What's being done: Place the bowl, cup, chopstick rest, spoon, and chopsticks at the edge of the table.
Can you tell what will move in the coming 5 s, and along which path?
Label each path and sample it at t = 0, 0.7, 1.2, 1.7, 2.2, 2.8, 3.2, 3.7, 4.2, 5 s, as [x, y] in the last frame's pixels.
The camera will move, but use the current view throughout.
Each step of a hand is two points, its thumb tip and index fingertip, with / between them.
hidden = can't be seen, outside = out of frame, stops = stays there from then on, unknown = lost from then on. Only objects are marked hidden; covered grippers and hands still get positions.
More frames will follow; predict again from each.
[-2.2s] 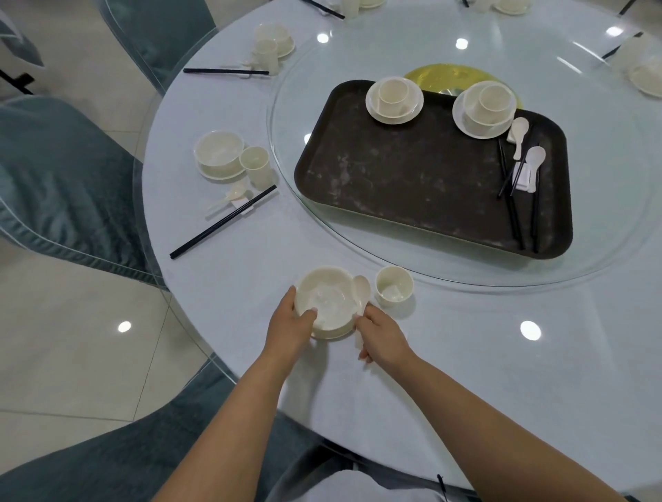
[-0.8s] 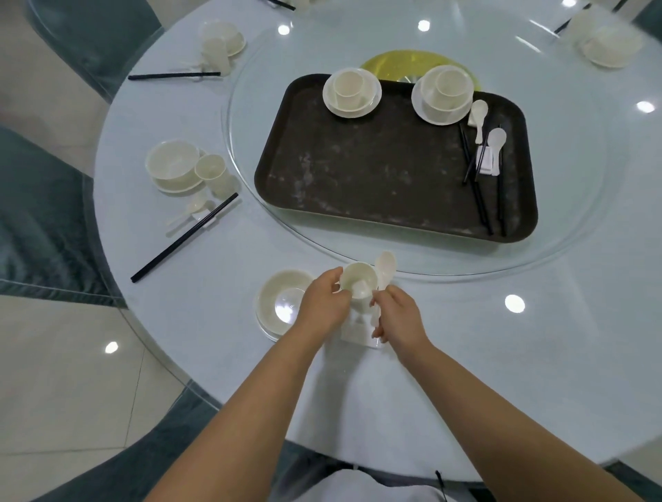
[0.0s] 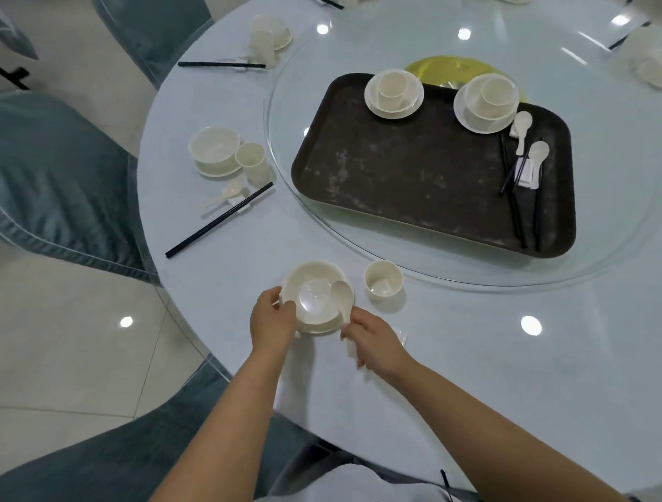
white spoon: [344, 305] [406, 331] [409, 321] [380, 341] [371, 338] [371, 333] [371, 333] [372, 333] [372, 332] [368, 341]
white chopstick rest: [398, 336] [385, 330] [383, 331] [390, 333] stops
left hand: [288, 304]/[282, 288] [360, 318]/[373, 313] [368, 343]/[372, 321] [362, 330]/[359, 346] [365, 338]/[370, 353] [363, 340]/[369, 350] [364, 342]/[370, 353] [366, 336]/[366, 358] [364, 339]/[362, 360] [412, 237]/[412, 234]
right hand: [343, 323]/[342, 335] [401, 344]/[406, 363] [402, 332]/[411, 352] [376, 354]/[373, 374] [370, 345]/[361, 364] [371, 350]/[367, 371] [373, 352]/[368, 372] [370, 358]/[367, 375] [371, 359]/[371, 375] [461, 275]/[455, 284]

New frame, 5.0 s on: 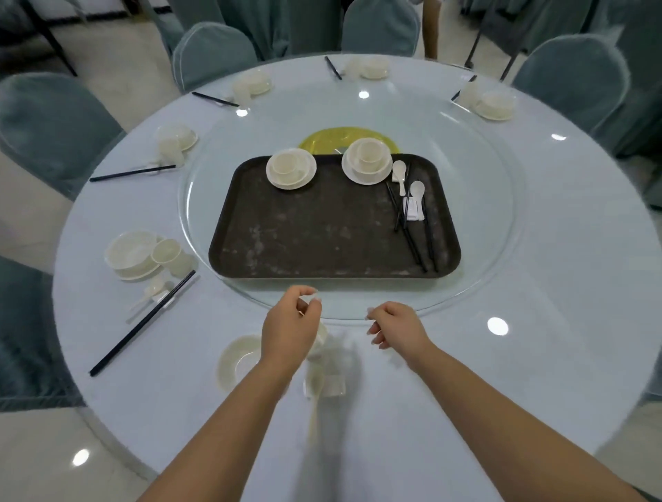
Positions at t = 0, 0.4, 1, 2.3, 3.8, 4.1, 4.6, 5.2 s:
pair of black chopsticks: [407, 230] [407, 230] [403, 222] [369, 263] [338, 322] [341, 330] [347, 357] [340, 415]
left hand: [313, 294]/[314, 291] [352, 265]/[351, 263] [358, 261]/[355, 258] [373, 281]/[379, 286] [336, 363]/[341, 347] [338, 375]/[345, 364] [345, 399]/[353, 395] [338, 450]/[333, 468]
right hand: [371, 313]/[369, 323] [425, 259]/[422, 264] [411, 248]/[420, 246] [373, 307]/[372, 309] [338, 285]/[338, 290] [339, 292]/[339, 299] [340, 361]/[339, 364] [338, 425]/[349, 430]

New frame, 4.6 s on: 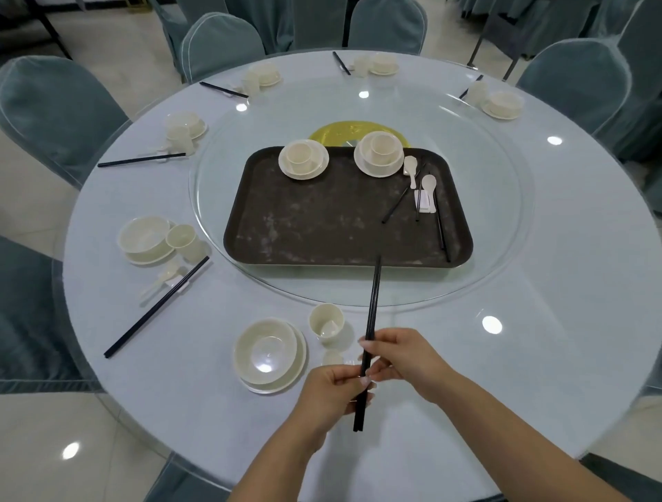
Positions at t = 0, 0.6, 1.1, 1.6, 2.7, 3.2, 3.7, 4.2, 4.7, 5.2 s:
pair of black chopsticks: [369, 340] [358, 398] stops
left hand: [368, 379]/[375, 376] [358, 430]/[353, 448] [350, 427]/[353, 436] [348, 427]/[353, 432] [352, 426]/[352, 427] [353, 425]/[354, 424] [367, 417]/[358, 431] [349, 289]/[346, 298] [369, 283]/[356, 299] [391, 284]/[380, 300]
right hand: [362, 343]/[360, 346] [357, 407]/[369, 411] [352, 407]/[361, 405] [355, 404]/[364, 402] [357, 407]/[360, 399] [357, 407]/[360, 399] [372, 385]/[374, 387] [406, 304]/[407, 288] [421, 305]/[423, 283] [441, 288]/[443, 270]

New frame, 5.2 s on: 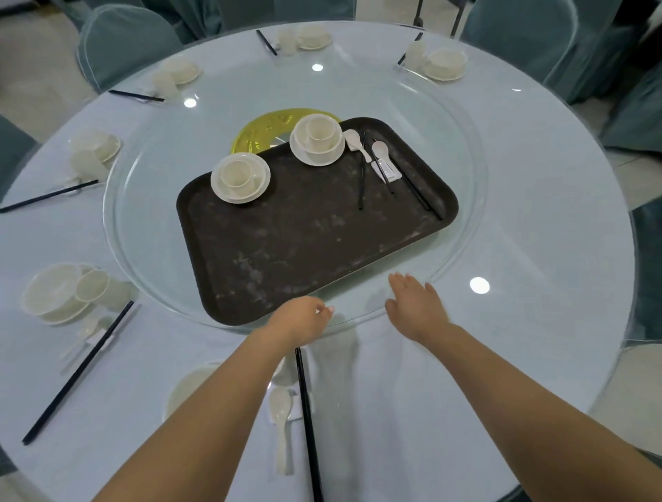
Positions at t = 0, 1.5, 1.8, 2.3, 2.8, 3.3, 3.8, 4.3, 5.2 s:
left hand: [331, 304]/[320, 325] [340, 418]/[342, 423] [375, 447]/[374, 448] [539, 461]/[531, 464] [603, 447]/[589, 448] outside outside outside outside
right hand: [390, 295]/[392, 272] [379, 397]/[385, 372] [411, 423]/[410, 402] [569, 445]/[542, 426] [641, 443]/[603, 422] outside outside outside outside

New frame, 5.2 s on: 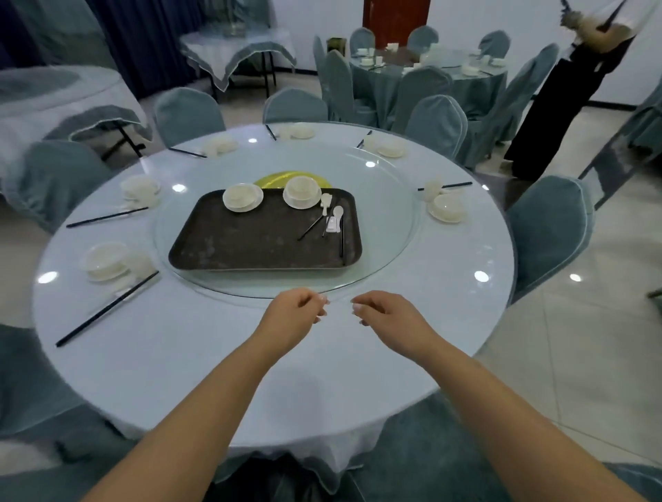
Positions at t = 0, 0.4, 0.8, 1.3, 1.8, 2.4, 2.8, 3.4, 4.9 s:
white bowl on saucer: [243, 199] [243, 199] [243, 199] [243, 199] [243, 199] [243, 199] [244, 199] [238, 226] [220, 343]
small white cup: [240, 194] [240, 194] [240, 194] [240, 194] [240, 194] [240, 194] [240, 197] [237, 222] [214, 335]
left hand: [320, 293]/[329, 303] [300, 268]/[308, 279] [252, 236]/[258, 246] [227, 230]/[232, 239] [230, 217]/[231, 221] [218, 185]/[221, 195] [221, 185]/[234, 192] [210, 211]/[220, 222] [200, 341]/[198, 328]
right hand: [355, 302]/[350, 304] [336, 267]/[331, 271] [305, 229]/[297, 231] [289, 220]/[282, 224] [279, 205]/[274, 208] [268, 191]/[270, 197] [257, 189]/[254, 191] [250, 214]/[242, 206] [235, 332]/[232, 331]

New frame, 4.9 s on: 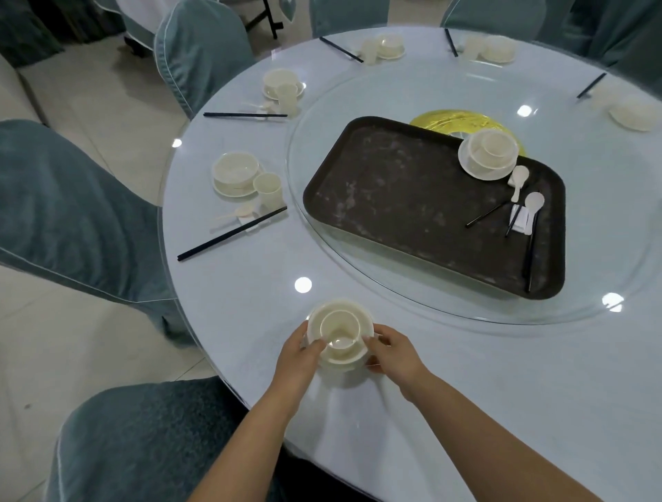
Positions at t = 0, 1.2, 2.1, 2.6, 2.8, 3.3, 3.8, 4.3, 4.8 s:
white bowl on saucer: [340, 335] [331, 325] [333, 311] [333, 311] [333, 311] [333, 311] [333, 311] [333, 311] hidden
small white cup: [340, 330] [331, 310] [396, 319] [390, 312] stops
left hand: [327, 338]/[329, 321] [312, 317]/[309, 297] [382, 342]/[380, 309] [337, 330]/[354, 319] [304, 340]/[303, 320] [304, 342]/[285, 324] [327, 280]/[320, 259] [448, 244]/[435, 250] [452, 244]/[448, 233]
right hand: [364, 336]/[359, 330] [350, 314]/[346, 299] [412, 320]/[405, 307] [420, 346]/[407, 341] [387, 361]/[376, 344] [365, 358]/[357, 333] [448, 343]/[429, 337] [539, 268]/[529, 264] [533, 226]/[530, 223]

